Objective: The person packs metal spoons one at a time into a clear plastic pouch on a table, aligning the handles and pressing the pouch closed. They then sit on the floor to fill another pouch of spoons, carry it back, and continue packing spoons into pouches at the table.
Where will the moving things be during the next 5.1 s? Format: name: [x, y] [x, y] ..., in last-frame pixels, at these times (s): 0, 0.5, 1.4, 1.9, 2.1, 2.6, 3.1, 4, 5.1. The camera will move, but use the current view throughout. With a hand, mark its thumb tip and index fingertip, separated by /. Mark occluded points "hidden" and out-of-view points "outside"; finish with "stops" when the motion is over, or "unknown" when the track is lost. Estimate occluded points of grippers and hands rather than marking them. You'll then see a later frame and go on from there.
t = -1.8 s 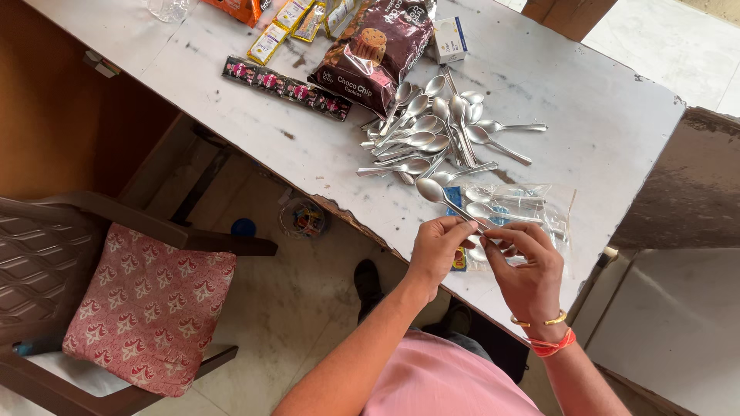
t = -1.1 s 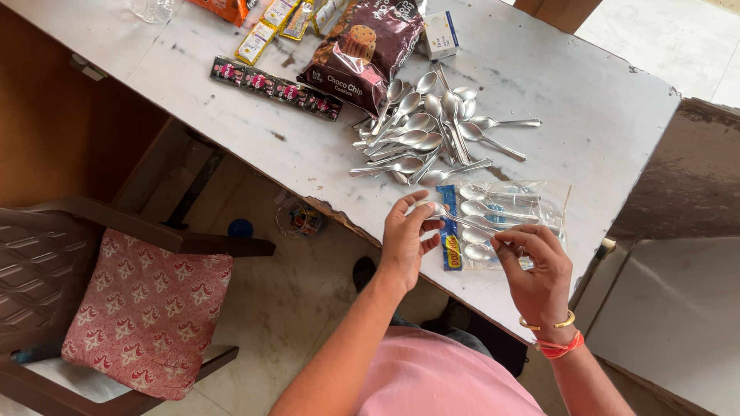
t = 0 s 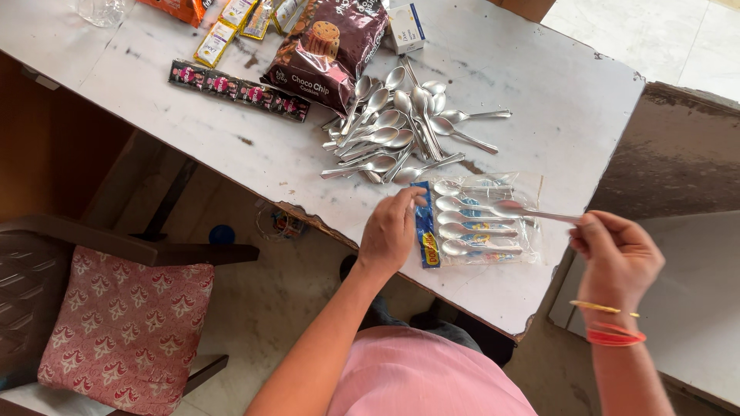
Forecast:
metal spoon: [541, 215] [568, 207] [489, 207] [480, 209] [479, 209] [478, 208] [478, 204] [478, 203] hidden
metal spoon: [360, 166] [360, 166] [360, 166] [360, 166] [360, 166] [360, 166] [360, 166] [363, 159] [463, 237]
left hand: [413, 203]/[421, 190] [432, 227]/[425, 199] [434, 226]/[424, 201] [433, 226]/[423, 199] [432, 225]/[421, 196] [434, 227]/[421, 199] [433, 225]/[419, 197] [344, 183]/[338, 173] [442, 220]/[446, 220]
right hand: [591, 216]/[591, 214] [616, 209]/[616, 210] [525, 204]/[526, 201] [517, 213]/[519, 206] [518, 214]/[524, 206] [510, 219]/[520, 209] [512, 211]/[520, 212] [511, 218]/[515, 209] [481, 243]/[485, 226]

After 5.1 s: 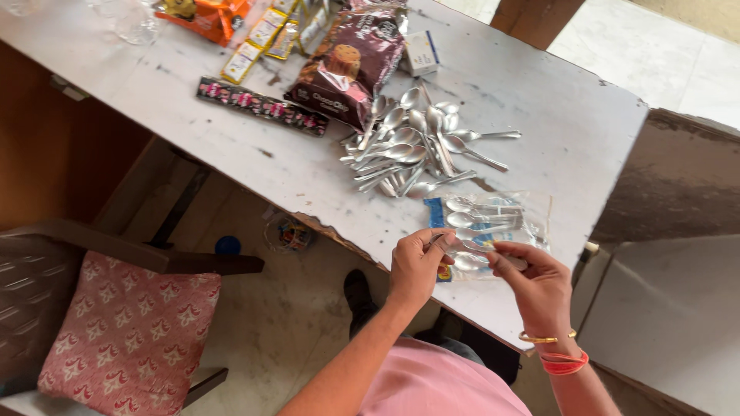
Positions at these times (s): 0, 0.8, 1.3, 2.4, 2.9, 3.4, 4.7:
metal spoon: [475, 251] [571, 236] [503, 231] [486, 234] [485, 235] hidden hidden
metal spoon: [475, 155] [475, 155] [475, 155] [475, 155] [475, 155] [475, 155] [492, 265]
left hand: [454, 234]/[457, 234] [445, 237]/[431, 225] [444, 235]/[433, 227] [441, 229]/[433, 224] [427, 220]/[426, 207] [400, 205]/[409, 184] [464, 250]/[457, 246]
right hand: [492, 258]/[495, 241] [613, 237]/[618, 238] [546, 226]/[539, 222] [523, 235]/[525, 234] [580, 226]/[570, 217] [525, 171]/[527, 162] [495, 272]/[493, 267]

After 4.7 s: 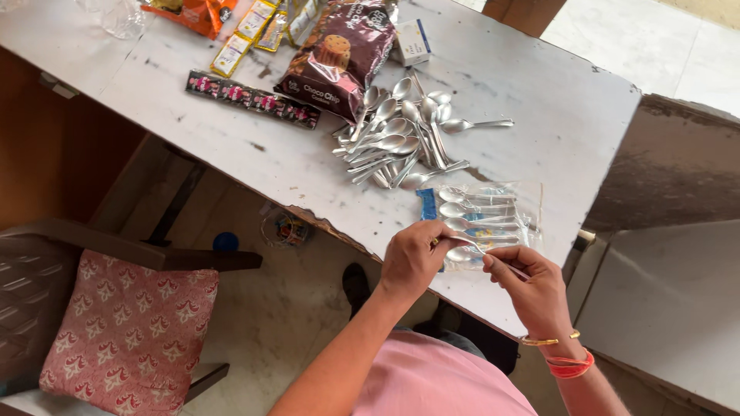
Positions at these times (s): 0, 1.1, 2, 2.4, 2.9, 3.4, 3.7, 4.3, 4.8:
metal spoon: [486, 254] [559, 236] [483, 247] [478, 245] [477, 244] [477, 244] [476, 246] [476, 243] hidden
left hand: [458, 239]/[451, 235] [434, 230]/[434, 203] [430, 226]/[432, 204] [428, 226]/[431, 205] [429, 225]/[431, 206] [429, 221]/[430, 204] [429, 220]/[430, 204] [433, 224]/[430, 204] [384, 186]/[376, 167]
right hand: [490, 261]/[487, 257] [591, 237]/[595, 231] [525, 248]/[526, 246] [520, 253]/[525, 243] [512, 257]/[516, 246] [509, 256]/[504, 241] [514, 259]/[503, 242] [533, 238]/[532, 228] [486, 185]/[483, 175]

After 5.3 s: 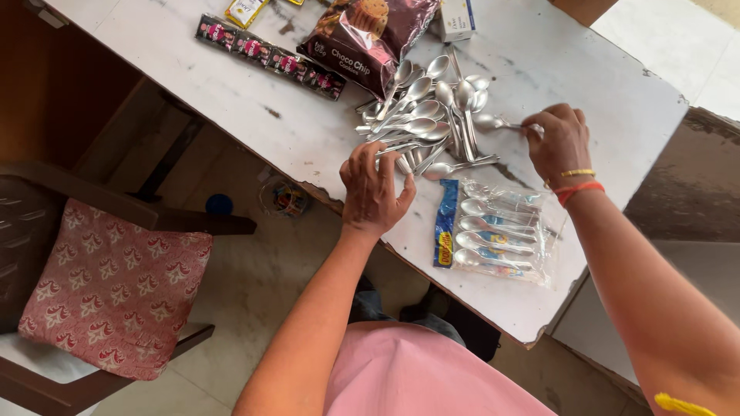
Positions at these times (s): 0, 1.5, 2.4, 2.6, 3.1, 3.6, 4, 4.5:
metal spoon: [510, 125] [507, 243] [583, 255] [554, 266] [505, 256] [495, 253] [489, 253] [485, 256]
left hand: [409, 179]/[395, 153] [471, 206]/[456, 212] [447, 285]/[463, 208] [449, 279]/[460, 207] [452, 274]/[458, 206] [454, 274]/[457, 200] [454, 270]/[451, 194] [463, 262]/[448, 189]
right hand: [529, 130]/[525, 125] [507, 261]/[504, 244] [616, 271]/[613, 261] [589, 273]/[583, 263] [540, 255]/[542, 242] [532, 255]/[538, 246] [521, 258]/[523, 248] [552, 246]/[542, 236]

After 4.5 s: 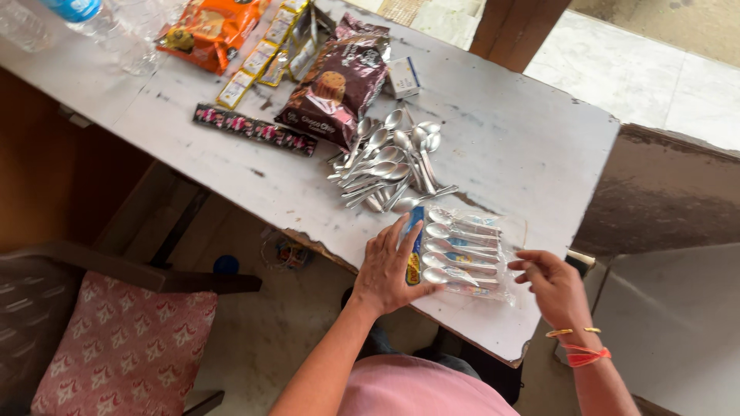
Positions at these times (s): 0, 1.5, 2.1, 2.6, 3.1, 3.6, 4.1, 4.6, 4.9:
metal spoon: hidden [438, 162] [437, 203] [432, 253] [427, 241] [431, 249] [499, 270] [549, 250] [501, 231]
left hand: [442, 288]/[417, 220] [404, 210]/[391, 194] [396, 212]/[387, 199] [417, 244]/[409, 242] [396, 245]/[405, 261] [406, 256]/[397, 267] [441, 263]/[438, 262] [417, 241]/[415, 219] [420, 241]/[417, 218]
right hand: [527, 264]/[518, 256] [456, 167]/[454, 157] [469, 213]/[466, 204] [452, 262]/[447, 254] [412, 252]/[422, 235] [427, 256]/[431, 248] [547, 277]/[541, 265] [589, 259]/[590, 254] [536, 236]/[536, 230]

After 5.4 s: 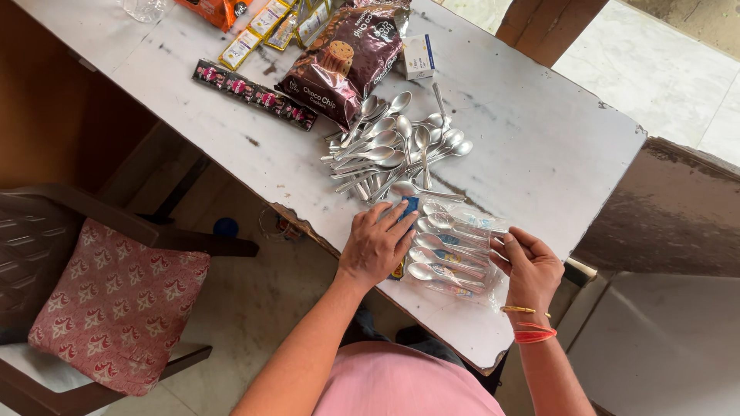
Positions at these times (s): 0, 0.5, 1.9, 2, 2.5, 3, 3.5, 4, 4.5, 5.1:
metal spoon: [428, 193] [428, 193] [428, 193] [428, 193] [389, 176] [476, 253] [502, 278] [514, 272] [537, 262] [472, 237]
left hand: [411, 234]/[413, 213] [413, 236]/[415, 215] [408, 198]/[408, 192] [404, 199]/[408, 184] [378, 184]/[376, 178] [448, 258]/[437, 252] [479, 278]/[455, 279] [429, 260]/[460, 240] [406, 234]/[406, 204] [411, 237]/[416, 215]
right hand: [510, 237]/[510, 229] [507, 239]/[509, 235] [543, 264]/[547, 257] [540, 265]/[543, 258] [508, 255]/[512, 246] [474, 258]/[471, 251] [501, 277]/[494, 275] [544, 276]/[555, 265] [576, 271]/[583, 267] [513, 247]/[514, 245]

